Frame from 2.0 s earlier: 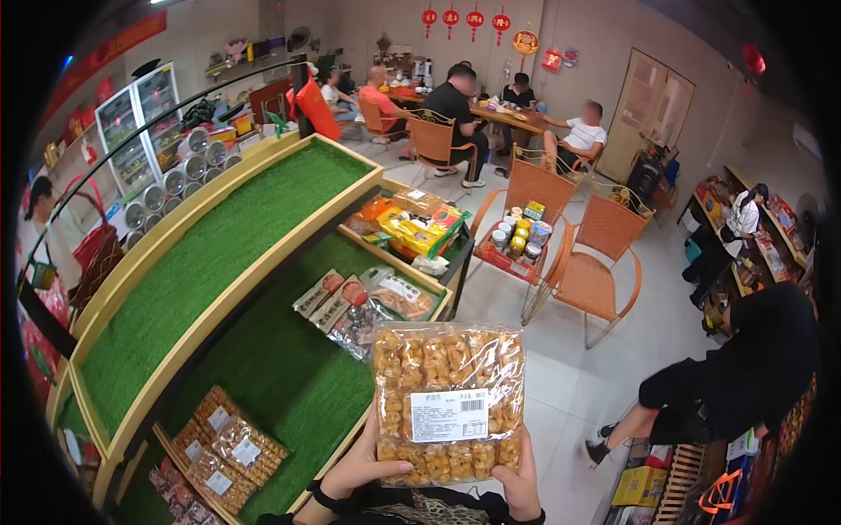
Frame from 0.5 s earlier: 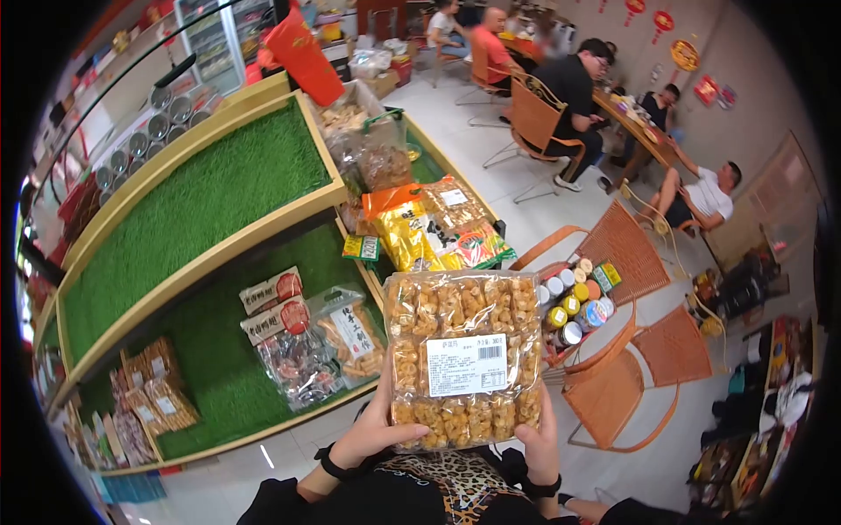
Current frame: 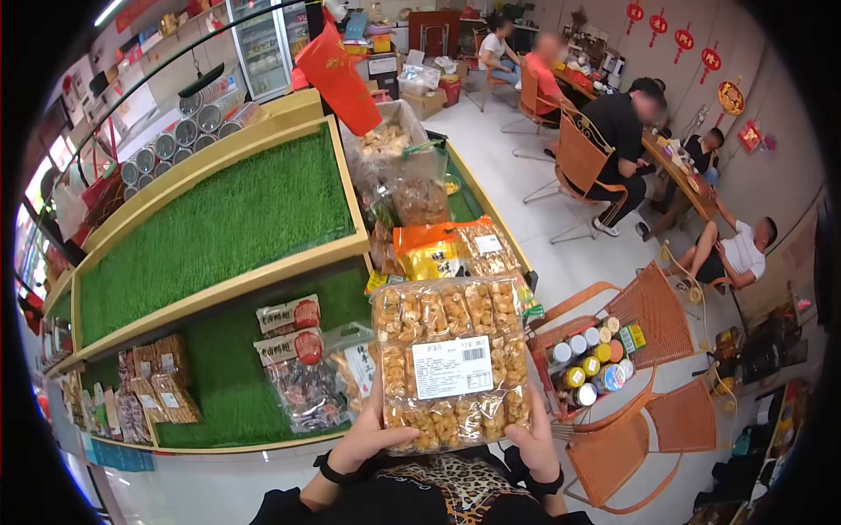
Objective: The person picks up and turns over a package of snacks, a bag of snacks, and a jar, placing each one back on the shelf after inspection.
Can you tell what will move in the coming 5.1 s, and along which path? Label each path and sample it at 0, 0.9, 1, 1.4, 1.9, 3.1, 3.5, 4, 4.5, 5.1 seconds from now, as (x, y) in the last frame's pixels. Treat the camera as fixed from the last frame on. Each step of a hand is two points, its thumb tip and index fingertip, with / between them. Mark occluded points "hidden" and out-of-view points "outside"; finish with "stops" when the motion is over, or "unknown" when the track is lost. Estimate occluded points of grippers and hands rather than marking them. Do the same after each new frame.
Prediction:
clear pack of golden sachima pastries: (451, 364) (460, 296) (456, 291) (441, 252) (442, 258) (432, 265) stops
left hand: (419, 433)/(387, 364) (449, 318)/(433, 310) (445, 311)/(430, 300) (438, 271)/(418, 263) (442, 284)/(428, 287) (407, 380)/(391, 370) (367, 487)/(344, 476) outside outside outside/(196, 520)
right hand: (504, 426)/(521, 377) (492, 308)/(487, 304) (488, 300)/(483, 297) (468, 273)/(470, 261) (465, 286)/(465, 271) (457, 339)/(449, 336) (413, 413)/(403, 411) (335, 512)/(324, 511) (251, 474)/(251, 476) (186, 436)/(188, 441)

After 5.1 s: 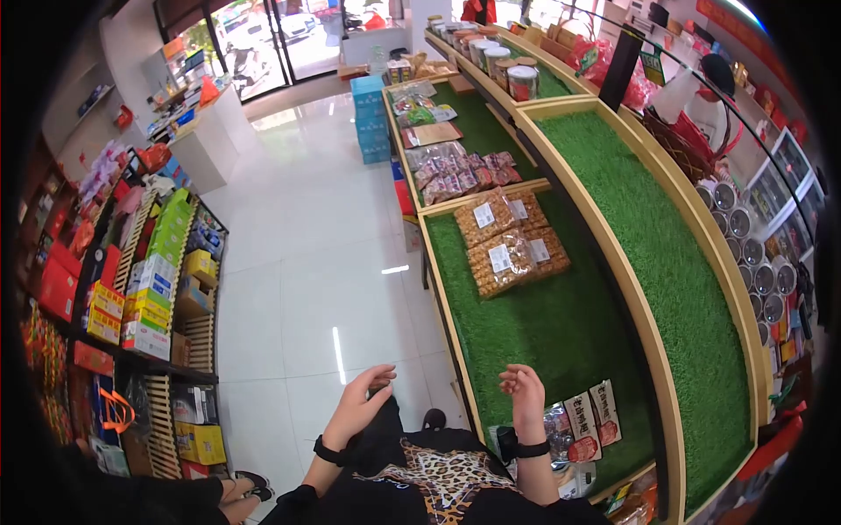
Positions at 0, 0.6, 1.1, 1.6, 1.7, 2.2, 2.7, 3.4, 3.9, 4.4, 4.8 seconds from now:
clear pack of golden sachima pastries: (501, 261) (501, 261) (501, 261) (501, 261) (501, 261) (501, 261) (505, 263) (498, 264) (518, 284) (459, 428) (404, 495)
left hand: (390, 390)/(392, 368) (406, 243)/(417, 230) (461, 230)/(474, 224) (492, 238)/(503, 234) (494, 233)/(505, 230) (491, 235)/(494, 238) (483, 243)/(488, 244) (477, 242)/(488, 245) (504, 252)/(525, 259) (456, 376)/(495, 392) (410, 454)/(450, 473)
right hand: (521, 373)/(510, 368) (492, 291)/(486, 287) (519, 294)/(515, 290) (531, 305)/(526, 301) (527, 299)/(523, 295) (518, 277)/(517, 280) (501, 270)/(511, 292) (500, 273)/(507, 291) (493, 297)/(514, 319) (395, 435)/(424, 465) (345, 489)/(359, 511)

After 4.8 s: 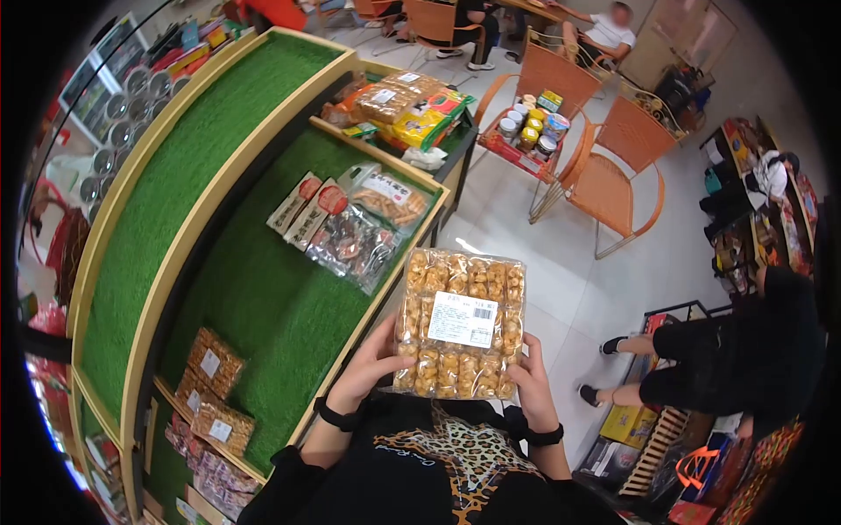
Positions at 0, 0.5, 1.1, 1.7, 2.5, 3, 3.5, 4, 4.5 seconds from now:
clear pack of golden sachima pastries: (461, 324) (501, 215) (479, 141) (520, 80) (471, 54) (453, 44) (421, 58) (409, 76) (411, 77)
left hand: (414, 362)/(406, 310) (454, 240)/(446, 200) (448, 156)/(429, 137) (505, 83)/(480, 82) (465, 56)/(438, 58) (458, 57)/(430, 55) (427, 58)/(411, 70) (422, 83)/(405, 97) (430, 108)/(422, 118)
right hand: (506, 368)/(516, 334) (536, 270)/(551, 236) (515, 171)/(516, 156) (557, 96)/(548, 90) (505, 65)/(497, 62) (481, 44)/(468, 42) unknown

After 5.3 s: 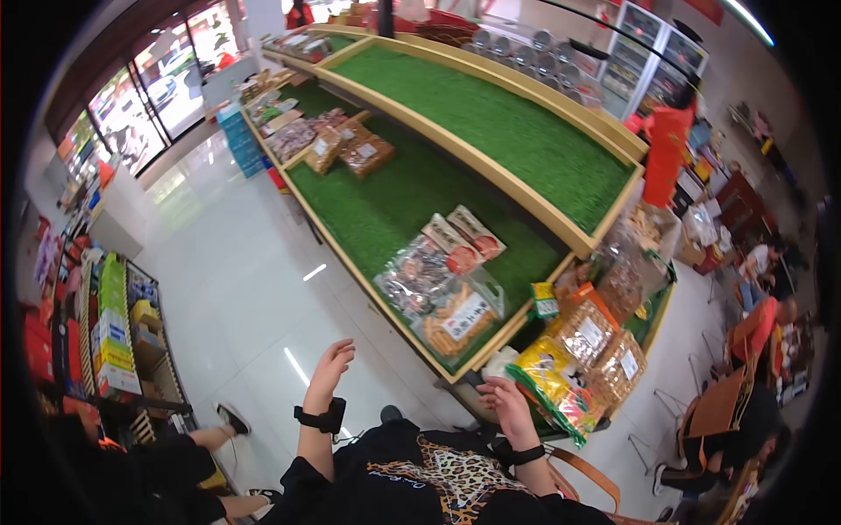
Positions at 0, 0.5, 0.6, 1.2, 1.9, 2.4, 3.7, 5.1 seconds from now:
left hand: (351, 352)/(353, 342) (245, 377)/(251, 368) (245, 380)/(251, 373) (215, 295)/(221, 293) (210, 222)/(217, 224) (205, 196)/(211, 198) (296, 117)/(301, 119) (313, 142)/(320, 143)
right hand: (498, 389)/(488, 380) (401, 327)/(395, 320) (391, 323)/(385, 317) (324, 210)/(319, 211) (283, 184)/(280, 184) (275, 166)/(274, 168) (327, 134)/(327, 136) (331, 144)/(334, 158)

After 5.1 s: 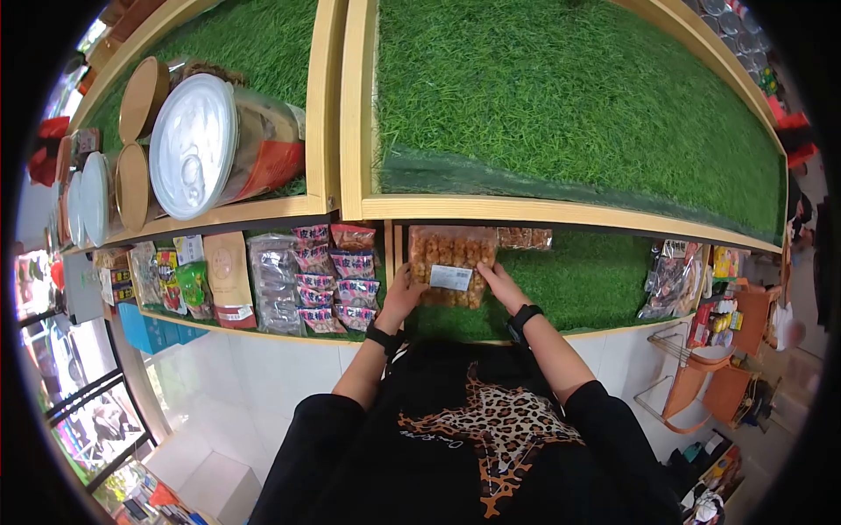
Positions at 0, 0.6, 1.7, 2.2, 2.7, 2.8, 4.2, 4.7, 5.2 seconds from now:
clear pack of golden sachima pastries: (452, 266) (495, 295) (669, 416) (676, 444) (728, 404) (732, 397) (759, 347) (763, 314) (741, 279)
left hand: (426, 283)/(412, 263) (458, 302)/(463, 297) (655, 432)/(664, 391) (672, 449)/(687, 416) (729, 404)/(739, 375) (734, 396)/(742, 367) (760, 355)/(761, 331) (765, 330)/(763, 304) (744, 293)/(736, 276)
right hand: (480, 263)/(483, 264) (520, 322)/(533, 289) (654, 455)/(671, 429) (659, 476)/(664, 464) (711, 439)/(717, 427) (716, 432)/(721, 420) (757, 376)/(759, 361) (764, 341)/(766, 322) (751, 298)/(748, 281)

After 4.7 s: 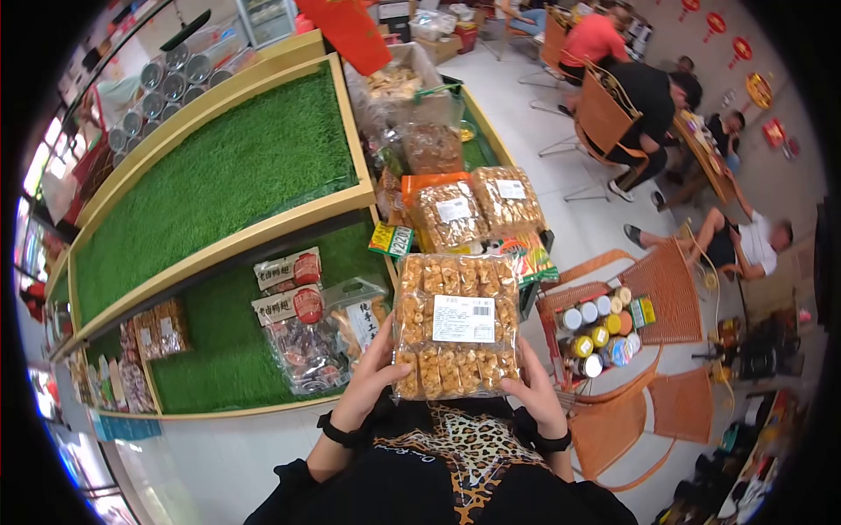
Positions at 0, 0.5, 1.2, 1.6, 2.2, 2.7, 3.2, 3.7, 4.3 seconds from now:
clear pack of golden sachima pastries: (457, 325) (464, 279) (453, 208) stops
left hand: (409, 369)/(391, 315) (443, 304)/(427, 285) (447, 241)/(433, 232) (428, 321)/(418, 309) (381, 438)/(363, 422) outside outside outside (200, 507)/(191, 498)
right hand: (499, 383)/(516, 332) (505, 295)/(501, 269) (492, 245)/(490, 226) (492, 276)/(485, 273) (441, 328)/(433, 331) (364, 482)/(358, 482) (296, 491)/(296, 492) (198, 443)/(200, 445) (189, 425)/(191, 426)

